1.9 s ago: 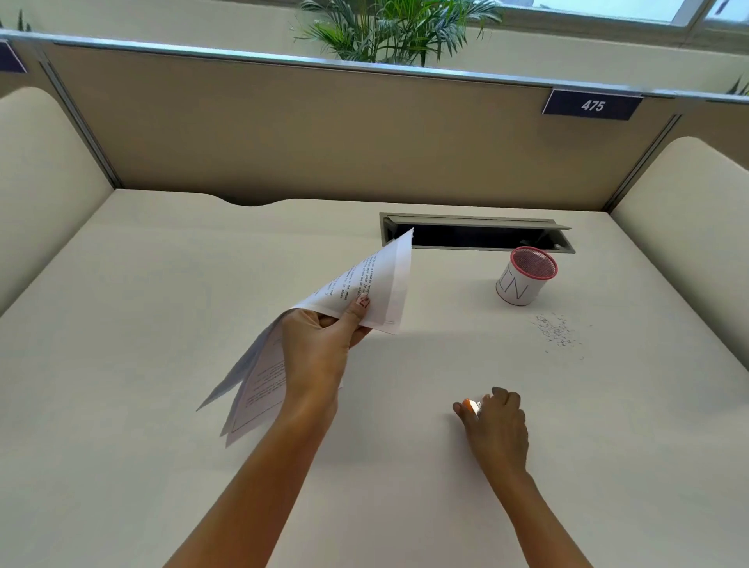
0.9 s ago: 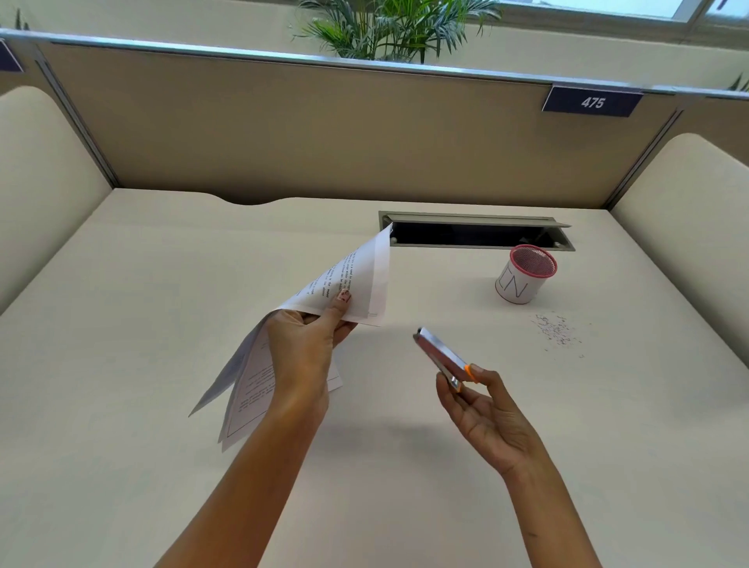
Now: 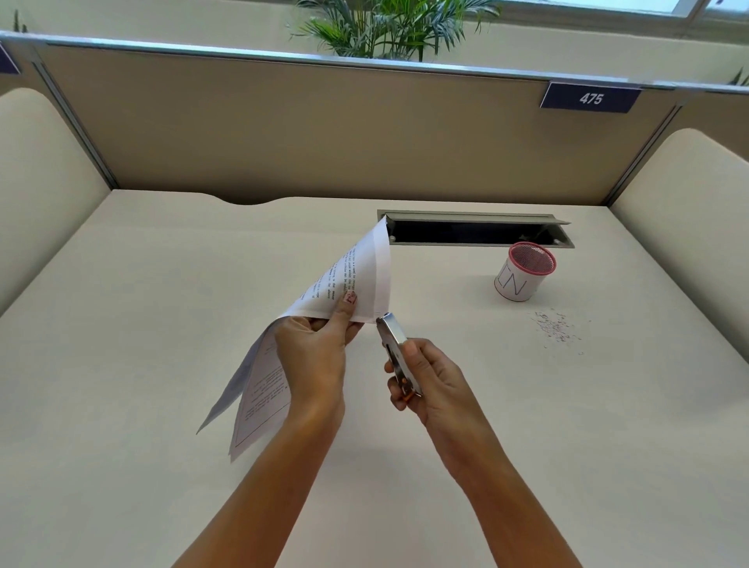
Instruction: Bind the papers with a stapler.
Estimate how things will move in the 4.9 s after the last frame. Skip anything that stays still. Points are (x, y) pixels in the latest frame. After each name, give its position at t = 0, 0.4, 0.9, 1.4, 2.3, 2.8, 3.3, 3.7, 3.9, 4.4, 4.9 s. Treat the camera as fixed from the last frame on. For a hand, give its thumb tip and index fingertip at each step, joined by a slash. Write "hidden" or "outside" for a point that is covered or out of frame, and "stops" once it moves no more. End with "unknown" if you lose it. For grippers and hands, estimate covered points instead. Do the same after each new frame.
stack of printed papers: (318, 305) (323, 307) (331, 314) (332, 314) (330, 314) (330, 311) (328, 311) (365, 292) (406, 311) (383, 301) (375, 304)
silver and orange stapler: (398, 354) (399, 349) (401, 358) (414, 348) (457, 377) (473, 399) (505, 382) (499, 355) (489, 326) (490, 309) (476, 320)
left hand: (351, 295)/(349, 289) (356, 298)/(353, 293) (364, 305)/(365, 306) (372, 306)/(370, 308) (363, 309)/(362, 307) (362, 304)/(363, 303) (362, 304)/(364, 302) (391, 294)/(401, 294) (383, 292)/(394, 286) (269, 284)/(277, 281) (305, 295)/(302, 300)
right hand: (404, 343)/(384, 351) (407, 337)/(382, 344) (405, 343)/(373, 346) (417, 347)/(410, 342) (458, 390)/(444, 374) (487, 388)/(466, 396) (517, 384)/(493, 383) (466, 338)/(472, 354) (448, 317)/(466, 291) (442, 309)/(456, 301) (434, 313)/(449, 321)

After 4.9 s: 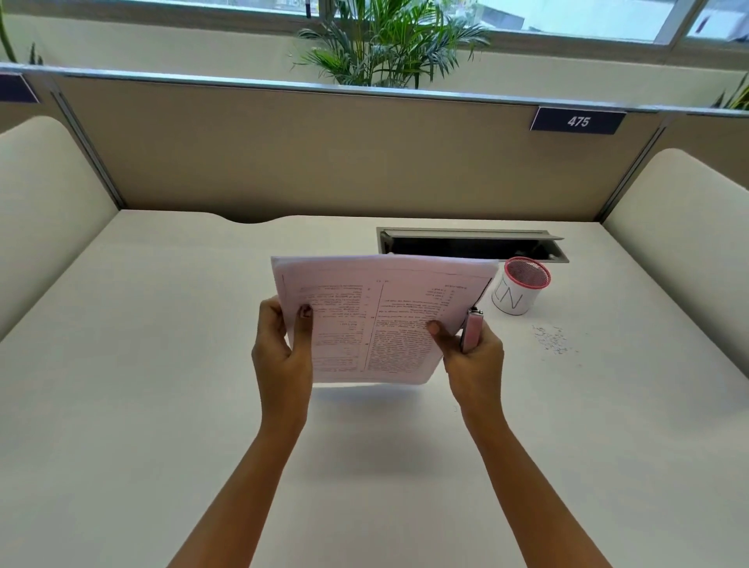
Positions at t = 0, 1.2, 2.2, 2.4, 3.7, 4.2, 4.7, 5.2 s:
stack of printed papers: (374, 316) (358, 304) (381, 322) (372, 332) (350, 340) (340, 339) (332, 311) (319, 297)
silver and orange stapler: (472, 331) (472, 338) (447, 306) (460, 302) (440, 391) (439, 387) (442, 377) (437, 365)
left hand: (307, 308)/(305, 313) (301, 305)/(312, 291) (330, 366)/(373, 372) (274, 364)/(322, 353) (267, 353)/(265, 336) (259, 337)/(260, 342) (236, 335)/(281, 328) (359, 373)/(353, 341)
right hand: (431, 325)/(446, 332) (447, 300)/(426, 311) (403, 315)/(418, 318) (416, 318)/(422, 321) (425, 387)/(425, 395) (425, 391)/(425, 400) (412, 385)/(408, 390) (405, 373)/(406, 389)

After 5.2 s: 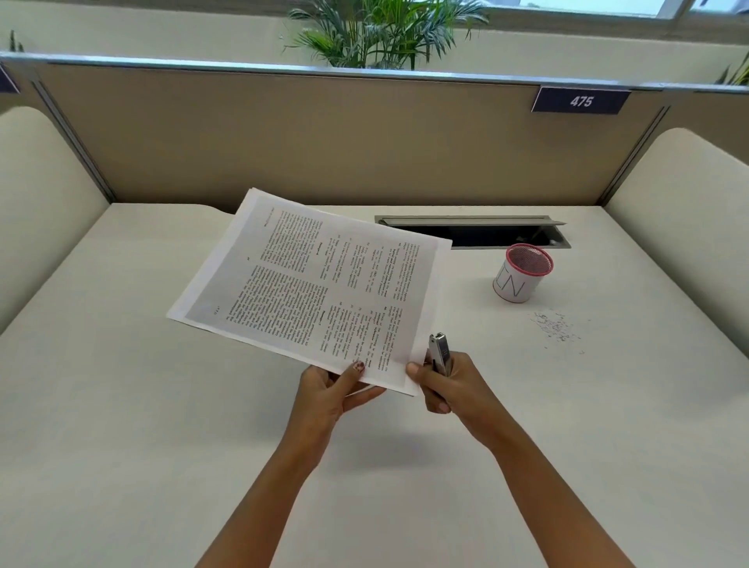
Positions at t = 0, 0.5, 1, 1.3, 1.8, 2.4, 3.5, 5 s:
stack of printed papers: (318, 290) (285, 259) (275, 252) (269, 253) (256, 248) (207, 229) (195, 255) (212, 261)
silver and orange stapler: (440, 357) (462, 353) (482, 341) (459, 358) (406, 388) (407, 383) (411, 370) (411, 372)
left hand: (361, 367)/(354, 335) (352, 347)/(341, 318) (350, 333)/(334, 305) (344, 329)/(324, 299) (343, 327)/(325, 298) (345, 327)/(328, 304) (341, 332)/(326, 309) (346, 336)/(328, 307)
right hand: (408, 367)/(409, 382) (457, 335)/(442, 339) (498, 346)/(480, 331) (466, 365)/(444, 342) (415, 357)/(377, 366) (412, 347)/(376, 358) (412, 332)/(384, 336) (410, 334)/(391, 336)

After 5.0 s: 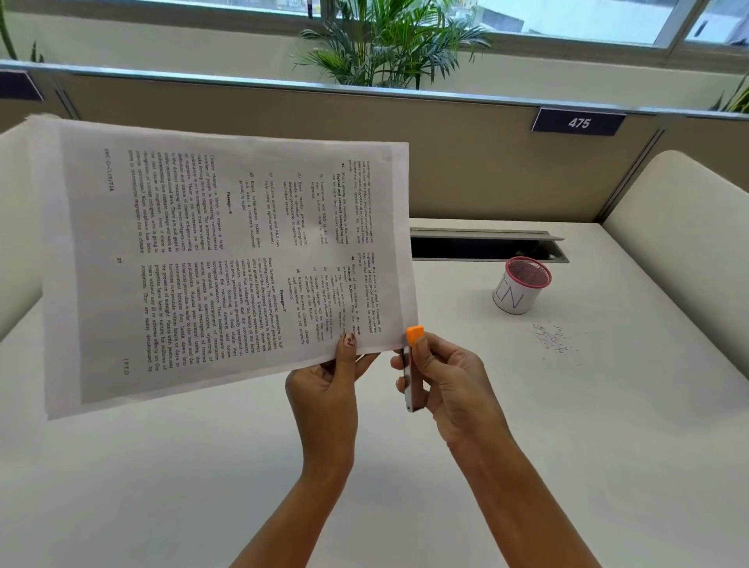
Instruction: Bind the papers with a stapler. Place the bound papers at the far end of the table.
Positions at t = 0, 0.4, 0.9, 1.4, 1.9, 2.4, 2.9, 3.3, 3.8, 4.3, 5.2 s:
stack of printed papers: (228, 260) (214, 258) (230, 262) (250, 269) (267, 275) (323, 292) (361, 333) (340, 400) (355, 380) (349, 353) (368, 361)
silver and orange stapler: (413, 369) (438, 361) (508, 383) (517, 419) (517, 422) stops
left hand: (351, 336)/(335, 308) (344, 330)/(325, 309) (346, 329)/(330, 309) (350, 333)/(337, 310) (357, 338)/(355, 319) (348, 336)/(348, 317) (347, 270)/(323, 241) (397, 274)/(381, 258) (388, 276)/(381, 281) (370, 258)/(362, 251) (384, 253)/(379, 261)
right hand: (412, 336)/(394, 338) (449, 333)/(425, 327) (500, 381)/(515, 370) (509, 420)/(523, 424) (488, 370)/(487, 353) (407, 333)/(412, 330) (408, 271)/(400, 269) (414, 266)/(387, 269) (413, 265)/(391, 262) (400, 278)/(415, 272) (425, 258)/(401, 260)

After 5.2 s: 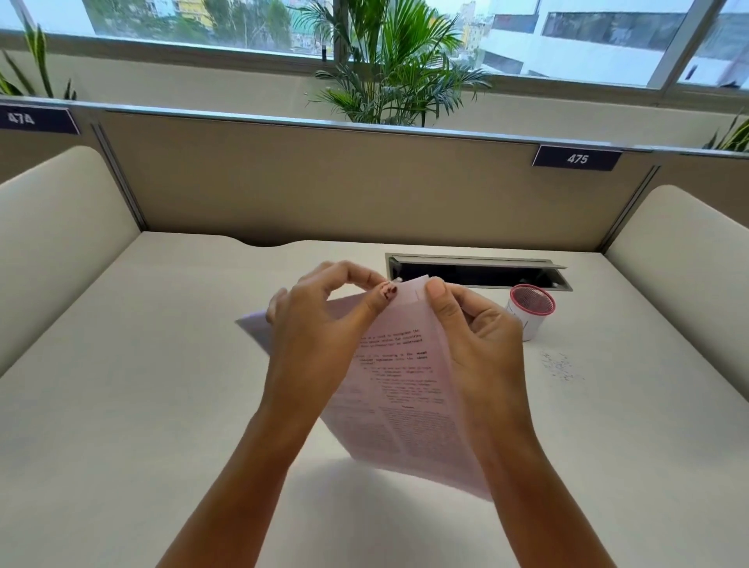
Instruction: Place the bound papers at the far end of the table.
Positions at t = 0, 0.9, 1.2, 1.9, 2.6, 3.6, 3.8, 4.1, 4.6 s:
stack of printed papers: (380, 381) (371, 345) (366, 346) (362, 345) (370, 353) (347, 263) (345, 273) stops
left hand: (397, 279)/(392, 287) (272, 301)/(268, 284) (290, 321)/(296, 328) (291, 329)/(289, 332) (304, 386)/(312, 383) (305, 284)/(303, 286) (306, 287)/(304, 289) (305, 291)/(300, 293) (320, 316)/(308, 302)
right hand: (435, 284)/(411, 286) (465, 307)/(452, 308) (440, 328)/(447, 315) (421, 360)/(419, 362) (412, 392)/(412, 379) (382, 287)/(390, 279) (379, 289)/(386, 279) (379, 294)/(381, 290) (368, 312)/(377, 302)

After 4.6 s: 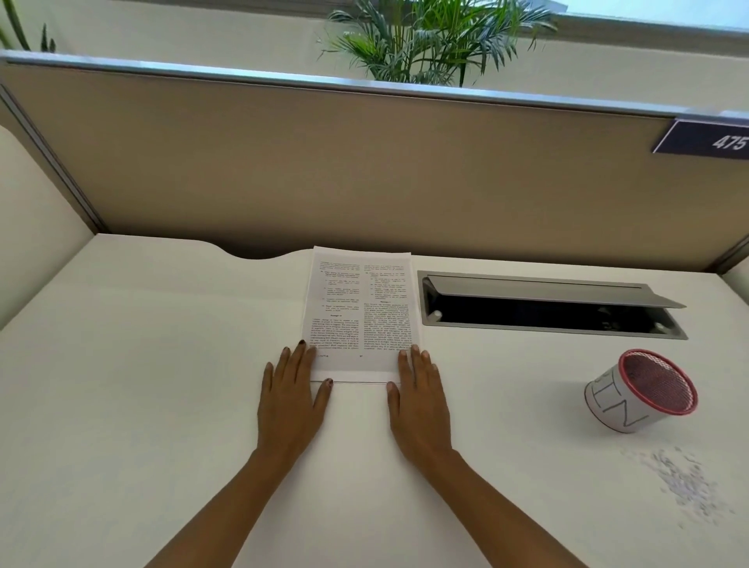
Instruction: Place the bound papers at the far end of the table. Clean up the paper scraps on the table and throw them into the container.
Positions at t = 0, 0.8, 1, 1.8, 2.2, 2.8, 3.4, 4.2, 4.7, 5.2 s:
left hand: (325, 381)/(309, 353) (339, 448)/(325, 402) (346, 520)/(332, 461) outside outside outside outside outside outside outside
right hand: (395, 379)/(407, 356) (446, 437)/(430, 415) (482, 505)/(462, 487) outside outside outside outside outside outside outside

